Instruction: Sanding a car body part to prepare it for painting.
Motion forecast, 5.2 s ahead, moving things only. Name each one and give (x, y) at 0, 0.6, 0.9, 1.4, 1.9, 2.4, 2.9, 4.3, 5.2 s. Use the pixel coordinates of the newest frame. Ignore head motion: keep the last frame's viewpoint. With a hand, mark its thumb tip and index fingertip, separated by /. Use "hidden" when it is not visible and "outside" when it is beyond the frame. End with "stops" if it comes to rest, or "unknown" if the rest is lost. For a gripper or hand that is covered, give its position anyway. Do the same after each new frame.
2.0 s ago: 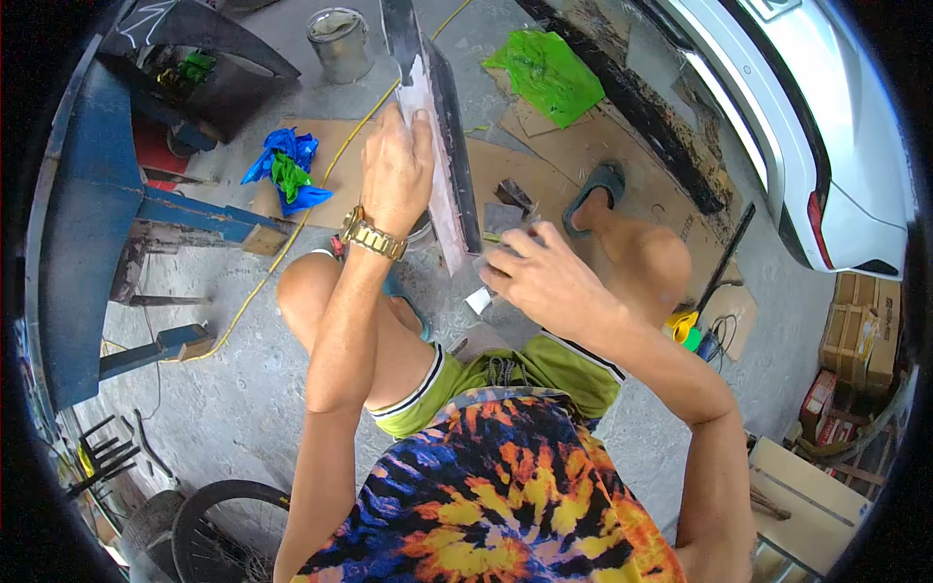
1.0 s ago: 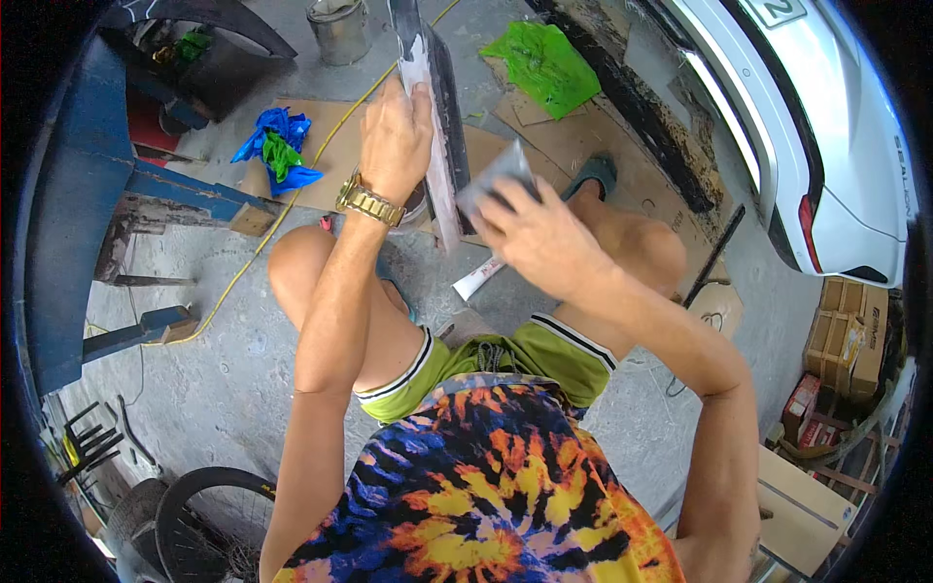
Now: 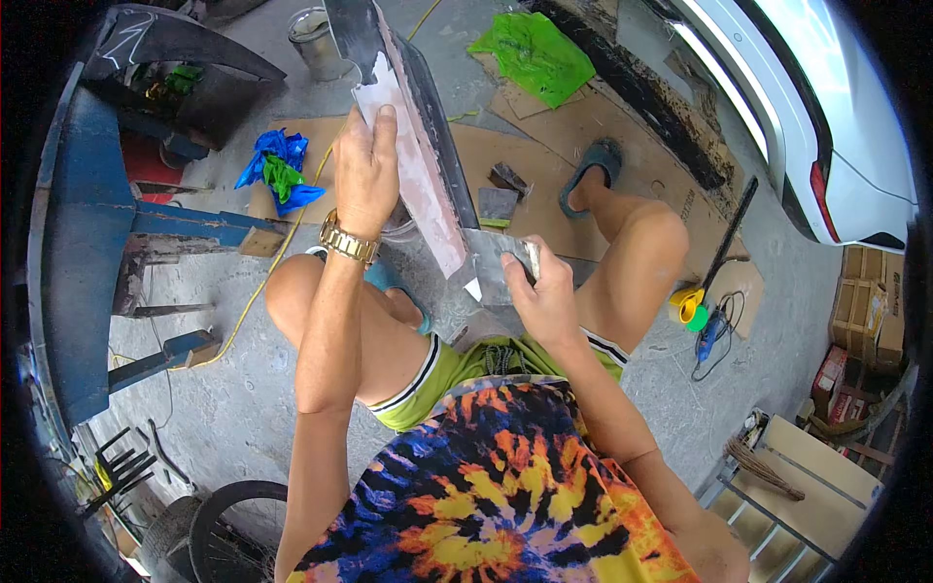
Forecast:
long dark car trim panel with pink filler: (399, 96) (404, 92) (410, 95) (411, 93) (419, 93) (423, 93) (433, 98) (438, 93) (451, 95)
flat metal putty scraper: (499, 265) (506, 257) (501, 240) (509, 249) (505, 214) (495, 190) (515, 165) (509, 205) (516, 183)
left hand: (388, 108)/(384, 114) (397, 111)/(392, 122) (400, 116)/(393, 133) (407, 117)/(397, 141) (412, 121)/(400, 139) (416, 121)/(402, 140) (429, 127)/(418, 149) (435, 135)/(425, 153) (450, 146)/(443, 145)
right hand: (508, 258)/(516, 254) (515, 253)/(523, 238) (511, 229)/(519, 217) (518, 244)/(525, 236) (515, 208)/(524, 192) (508, 185)/(517, 171) (526, 153)/(531, 152) (522, 187)/(533, 189) (531, 163)/(538, 162)

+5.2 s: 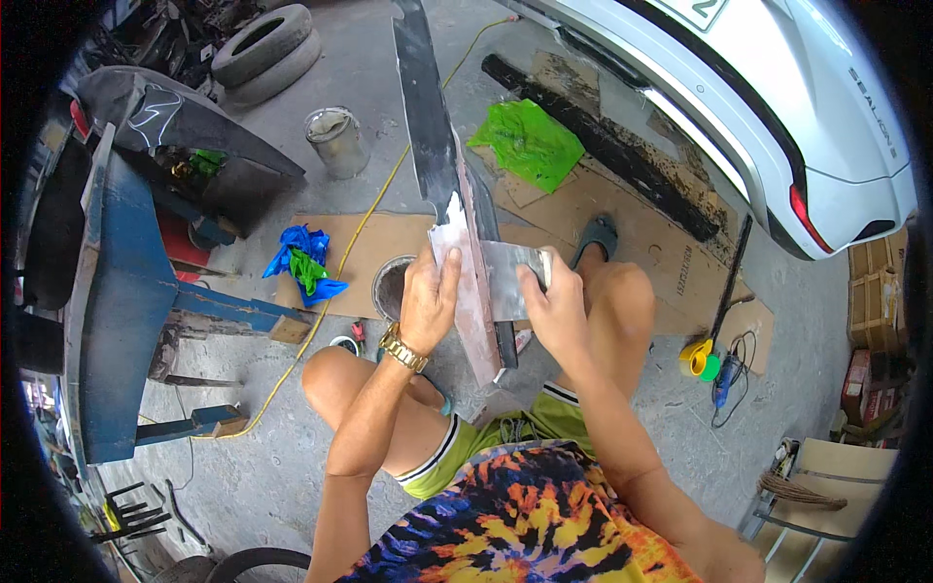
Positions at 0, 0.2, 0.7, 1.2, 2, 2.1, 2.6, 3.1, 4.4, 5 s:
long dark car trim panel with pink filler: (453, 207) (458, 206) (456, 206) (424, 196) (382, 191) (383, 188) (379, 179) (376, 181) (366, 180) (349, 179)
flat metal putty scraper: (513, 278) (509, 233) (508, 259) hidden hidden hidden hidden hidden hidden (544, 317)
left hand: (456, 253)/(450, 250) (461, 256)/(456, 251) (455, 247)/(445, 261) (420, 234)/(409, 233) (379, 221)/(375, 211) (380, 220)/(377, 212) (379, 212)/(374, 202) (371, 209)/(369, 199) (362, 217)/(360, 206) (339, 228)/(351, 218)
right hand: (523, 260)/(530, 258) (520, 223)/(529, 224) (519, 261)/(529, 249) (502, 257)/(451, 201) (519, 348)/(467, 308) (505, 316)/(458, 263) (494, 334)/(450, 277) (504, 378)/(466, 345) (506, 354)/(466, 301) (559, 295)/(554, 288)

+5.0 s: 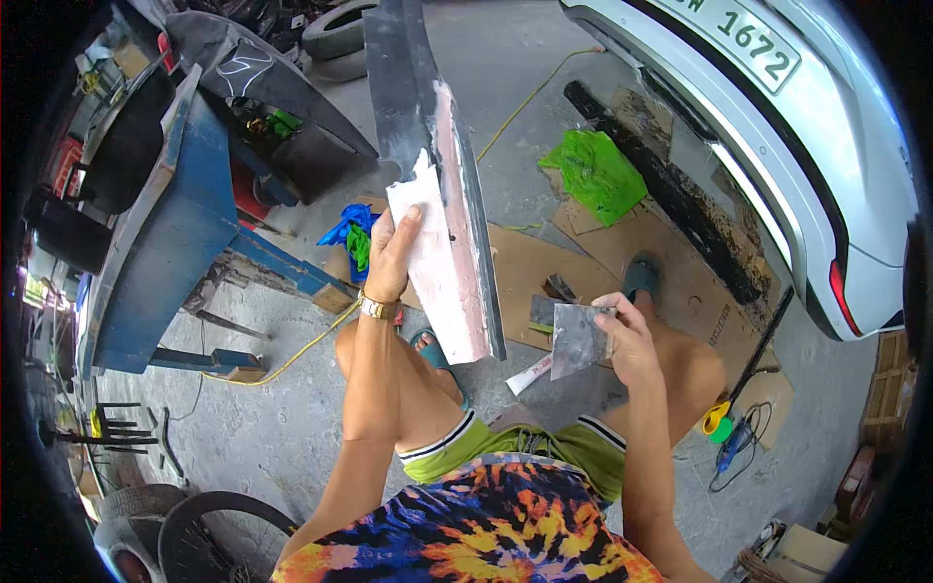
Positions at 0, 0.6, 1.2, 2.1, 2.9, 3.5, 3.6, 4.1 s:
long dark car trim panel with pink filler: (430, 169) (416, 164) (422, 172) (364, 184) (442, 189) stops
flat metal putty scraper: (579, 337) (542, 339) (475, 304) (572, 330) (557, 259) (469, 241) (470, 239) (480, 238)
left hand: (412, 210)/(423, 205) (410, 221)/(421, 214) (401, 221)/(410, 223) (357, 213)/(377, 208) (423, 204)/(452, 216) (424, 212)/(444, 213) stops
right hand: (597, 319)/(594, 311) (516, 273)/(511, 282) (461, 239)/(486, 243) (587, 312)/(589, 307) (551, 282)/(551, 244) (488, 274)/(469, 233) (487, 273)/(469, 231) (483, 264)/(471, 224)

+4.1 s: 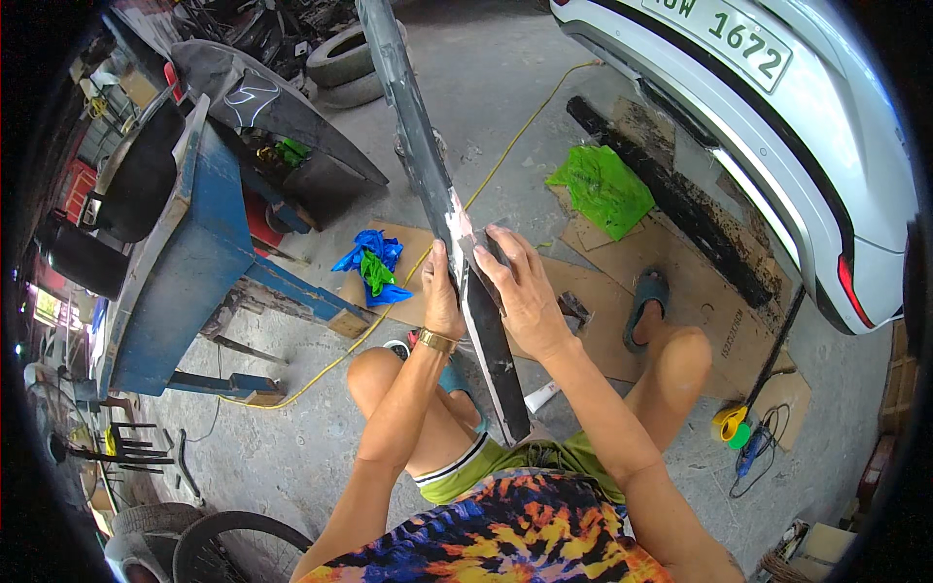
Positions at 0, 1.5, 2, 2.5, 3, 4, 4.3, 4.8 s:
long dark car trim panel with pink filler: (450, 222) (478, 236) (479, 239) (493, 243) (470, 238) (454, 234) (470, 247) (467, 255)
flat metal putty scraper: (490, 262) (544, 267) (537, 242) (549, 192) (512, 288) (483, 235) (568, 211) (597, 305)
left hand: (436, 244)/(456, 243) (460, 252)/(464, 249) (462, 254)/(467, 253) (469, 255)/(473, 263) (448, 249)/(479, 262) (444, 252)/(477, 255) (448, 257)/(475, 277) (450, 264)/(453, 261)
right hand: (494, 287)/(480, 250) (563, 309)/(531, 269) (555, 279)/(522, 245) (562, 224)/(548, 180) (523, 317)/(509, 286) (489, 262)/(476, 223) (563, 240)/(568, 216) (603, 349)/(611, 336)

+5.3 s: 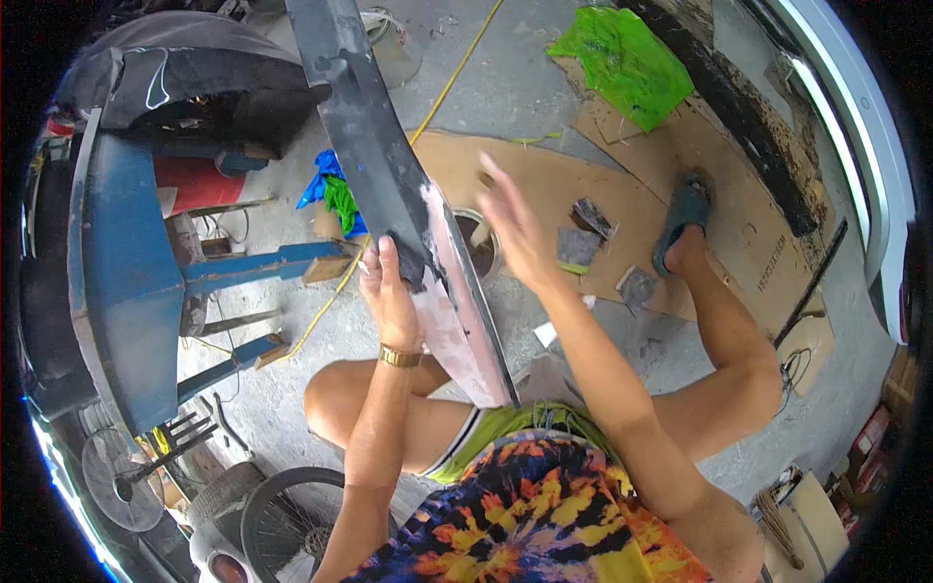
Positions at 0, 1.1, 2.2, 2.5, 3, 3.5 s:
long dark car trim panel with pink filler: (411, 219) (393, 222) (423, 227) (418, 214) (391, 229) (372, 186)
left hand: (382, 240)/(396, 241) (355, 230)/(369, 219) (359, 215)/(375, 206) (350, 209)/(372, 201) (357, 194)/(380, 191) (329, 170)/(354, 164)
right hand: (484, 204)/(489, 165) (446, 384)/(443, 342) (525, 410)/(520, 407) (528, 413)/(522, 413) (552, 411)/(543, 401) (627, 266)/(627, 267)

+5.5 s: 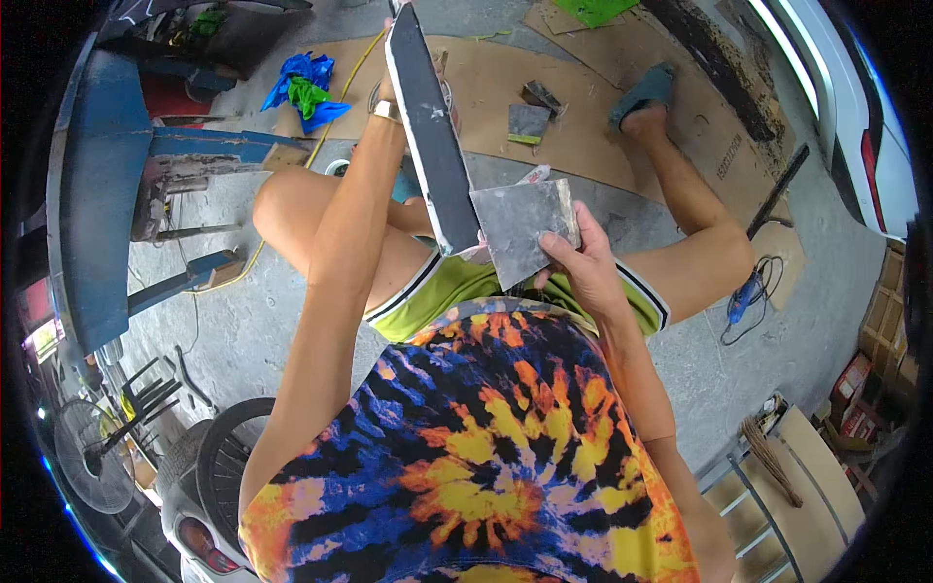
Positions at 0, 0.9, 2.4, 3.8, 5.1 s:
long dark car trim panel with pink filler: (420, 99) (436, 105) (410, 70) (487, 70) (387, 130)
flat metal putty scraper: (525, 227) (514, 224) (606, 218) (662, 252) (459, 199)
left hand: (405, 46)/(410, 61) (411, 25)/(436, 44) (412, 19)/(433, 8) (499, 85)/(535, 43) (438, 256)/(441, 258)
right hand: (543, 235)/(542, 210) (531, 228)/(536, 211) (614, 238)/(623, 210) (681, 207)/(668, 218) (433, 153)/(432, 119)

